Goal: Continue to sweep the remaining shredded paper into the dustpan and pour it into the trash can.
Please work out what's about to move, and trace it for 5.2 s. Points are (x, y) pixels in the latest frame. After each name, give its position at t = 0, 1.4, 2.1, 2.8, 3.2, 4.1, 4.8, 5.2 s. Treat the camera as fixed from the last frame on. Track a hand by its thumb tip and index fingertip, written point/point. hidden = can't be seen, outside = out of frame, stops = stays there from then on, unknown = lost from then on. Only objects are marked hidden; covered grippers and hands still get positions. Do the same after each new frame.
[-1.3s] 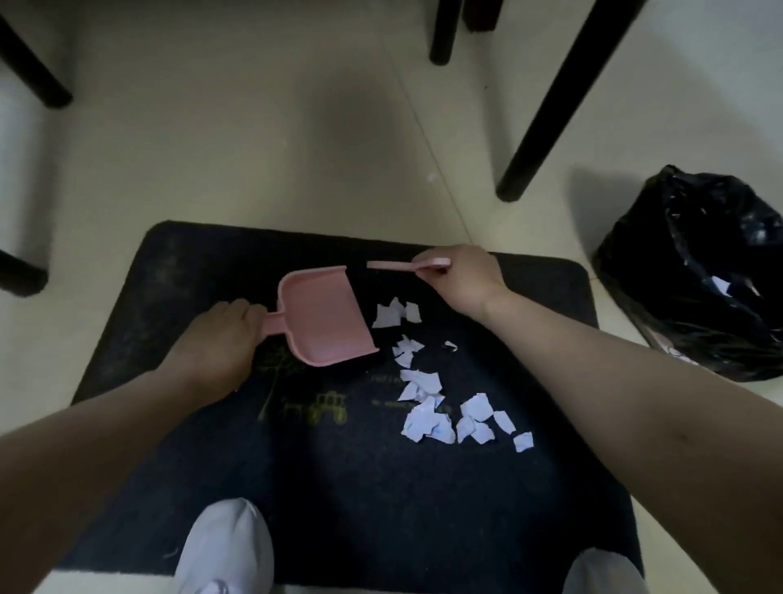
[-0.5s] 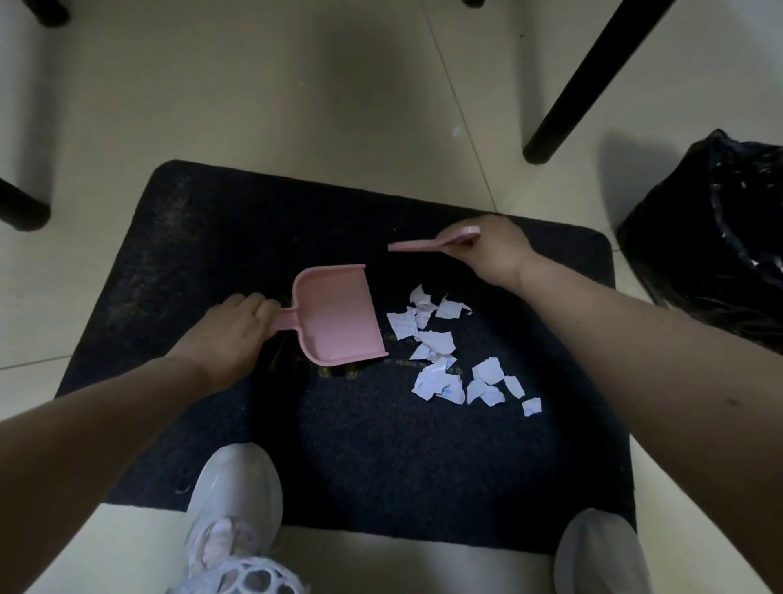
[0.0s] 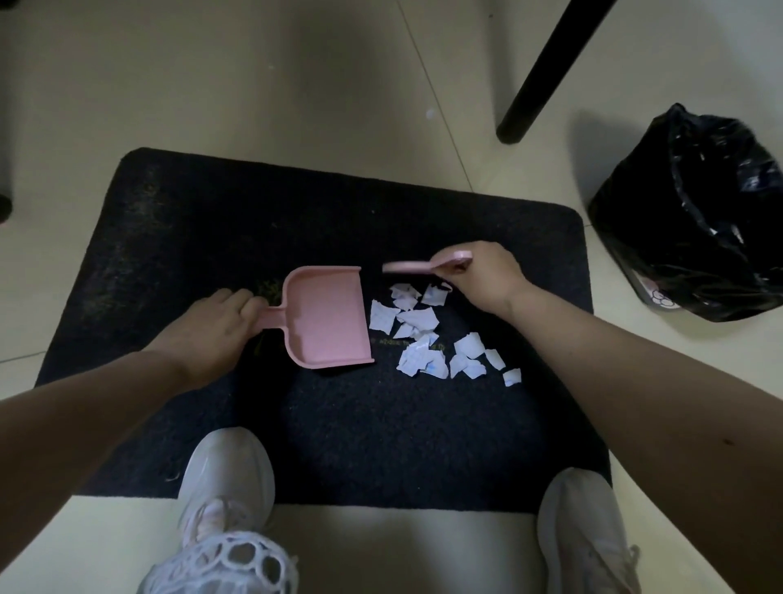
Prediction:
pink dustpan: (325, 317) (316, 324) (337, 329) (344, 332) (345, 334) (380, 357) stops
small pink hand brush: (422, 266) (393, 264) (386, 293) (394, 302) (453, 296) (466, 352) (433, 355) (544, 358)
pile of white paper scraps: (428, 337) (358, 334) (350, 333) (359, 338) (364, 353) (394, 369) (379, 369) (381, 369)
left hand: (258, 325)/(261, 308) (251, 338)/(258, 319) (255, 330)/(288, 304) (270, 329)/(295, 308) (274, 333)/(291, 318) (321, 350)/(336, 331) (317, 355)/(337, 335) (322, 358)/(338, 334)
right hand: (437, 265)/(426, 262) (404, 259)/(401, 282) (393, 303)/(391, 314) (400, 304)/(395, 330) (462, 292)/(450, 318) (475, 351)/(462, 374) (440, 355)/(429, 386) (554, 360)/(539, 384)

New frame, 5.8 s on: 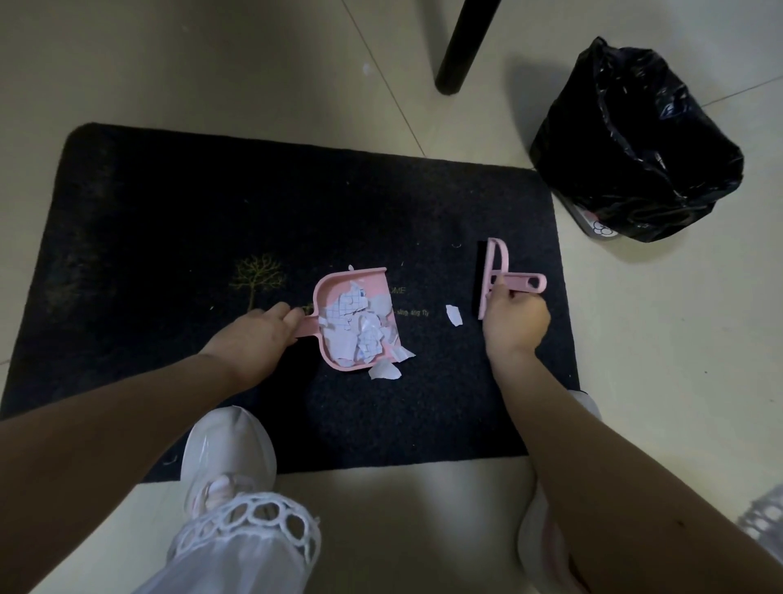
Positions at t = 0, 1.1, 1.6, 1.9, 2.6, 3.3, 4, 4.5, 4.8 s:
pink dustpan: (351, 320) (352, 319) (345, 320) (335, 324) (312, 336) (297, 319) (302, 307) stops
small pink hand brush: (499, 280) (458, 295) (460, 309) (407, 323) (409, 340) (397, 259) (380, 225) (374, 218) (360, 249)
pile of white paper scraps: (354, 327) (356, 326) (348, 325) (337, 329) (314, 337) (299, 323) (302, 309) stops
left hand: (300, 329)/(308, 303) (299, 330)/(308, 304) (290, 332)/(299, 309) (278, 334)/(288, 311) (252, 348)/(262, 329) (234, 340)/(242, 314) (237, 326)/(244, 305) stops
right hand: (503, 280)/(488, 301) (462, 297)/(448, 309) (467, 308)/(452, 328) (411, 325)/(399, 338) (405, 340)/(396, 357) (404, 249)/(393, 274) (388, 215)/(381, 237) (384, 216)/(372, 233) (370, 245)/(358, 263)

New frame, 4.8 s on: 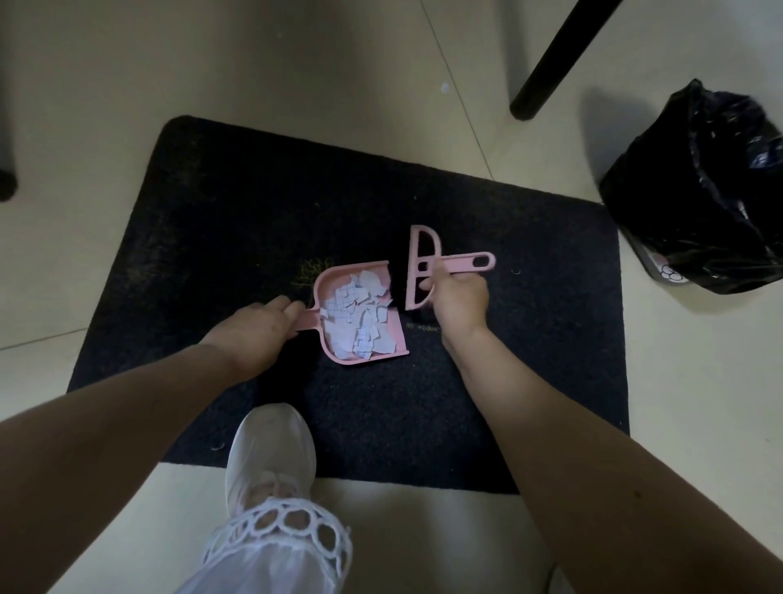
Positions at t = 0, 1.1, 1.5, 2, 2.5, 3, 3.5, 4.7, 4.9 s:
pink dustpan: (358, 314) (357, 314) (357, 313) (357, 314) (359, 314) (357, 315) (358, 314) (653, 133) (746, 118)
small pink hand brush: (427, 266) (448, 279) (440, 289) (439, 284) (459, 272) (438, 291) (448, 273) outside outside
pile of white paper scraps: (357, 316) (356, 317) (357, 315) (356, 317) (357, 316) (357, 317) (355, 318) (680, 127) outside
left hand: (299, 325)/(304, 307) (297, 327)/(302, 310) (294, 329)/(302, 311) (298, 328)/(301, 310) (300, 330)/(304, 310) (299, 328)/(304, 310) (297, 329)/(302, 312) (561, 133)/(557, 124) (671, 112)/(652, 101)
right hand: (438, 263)/(423, 279) (461, 282)/(447, 287) (451, 291)/(440, 296) (448, 286)/(436, 292) (477, 277)/(460, 281) (452, 295)/(438, 301) (464, 279)/(449, 282) outside outside

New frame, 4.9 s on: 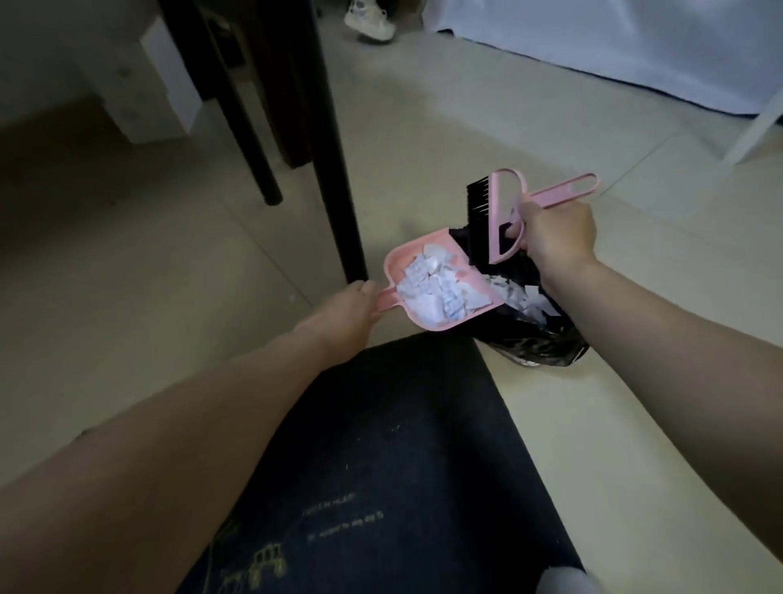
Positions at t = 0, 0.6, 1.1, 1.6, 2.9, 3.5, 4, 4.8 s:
pink dustpan: (437, 283) (517, 259) (525, 256) (546, 236) (536, 244) (500, 257) (463, 238) (462, 250)
small pink hand brush: (507, 214) (602, 245) (584, 267) (591, 271) (571, 266) (591, 248) (461, 246) (454, 260)
pile of white paper scraps: (437, 287) (507, 262) (537, 292) (536, 300) stops
left hand: (381, 306)/(373, 298) (454, 254)/(454, 241) (466, 246)/(471, 233) (472, 239)/(486, 229) (462, 247)/(469, 235) (458, 258)/(436, 256) (434, 260)/(415, 266) (440, 285)/(453, 300)
right hand: (525, 205)/(512, 217) (602, 242)/(585, 256) (582, 257)/(562, 277) (587, 259)/(567, 275) (571, 253)/(555, 267) (603, 242)/(588, 251) (464, 251)/(459, 225) (433, 265)/(424, 271)

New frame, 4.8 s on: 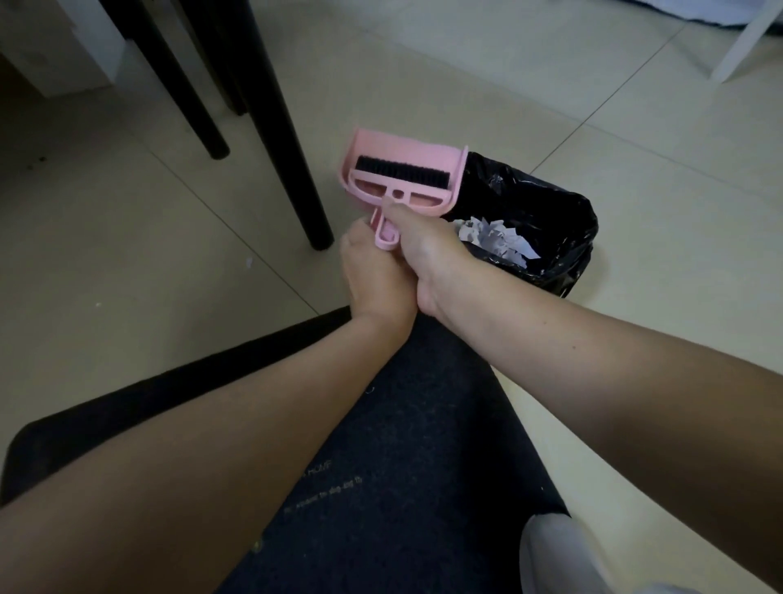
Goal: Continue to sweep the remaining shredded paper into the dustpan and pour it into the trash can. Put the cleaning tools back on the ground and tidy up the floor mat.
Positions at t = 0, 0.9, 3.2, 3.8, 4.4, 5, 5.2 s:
pink dustpan: (404, 171) (503, 168) (521, 428) hidden hidden hidden hidden
small pink hand brush: (399, 190) (512, 182) (522, 421) hidden hidden hidden hidden
black floor mat: (349, 484) (349, 484) (256, 512) (158, 508) (174, 478) (189, 469) (163, 486)
left hand: (391, 228)/(405, 243) (443, 211)/(441, 206) unknown
right hand: (382, 204)/(374, 214) (527, 203)/(521, 239) (328, 576)/(342, 469) (251, 540)/(261, 442) (234, 535)/(220, 450) (236, 530)/(192, 479) (230, 529)/(172, 497)

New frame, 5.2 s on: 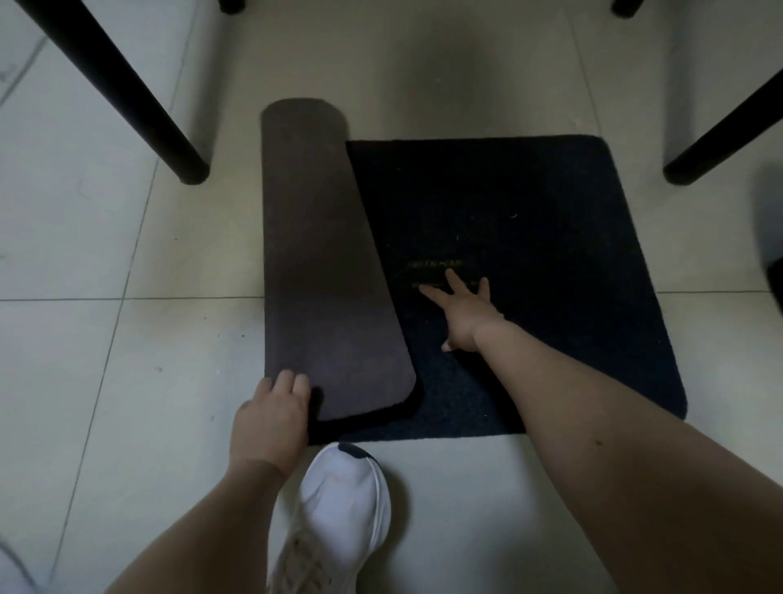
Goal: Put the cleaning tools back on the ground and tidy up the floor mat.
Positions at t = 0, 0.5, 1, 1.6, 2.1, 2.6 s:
left hand: (288, 432)/(295, 414) (274, 392)/(241, 394) (366, 314)/(341, 256) (410, 352)/(398, 302) (411, 354)/(400, 304) (403, 353)/(401, 302)
right hand: (449, 347)/(420, 285) (478, 337)/(461, 278) (482, 339)/(465, 279) (485, 341)/(468, 281) stops

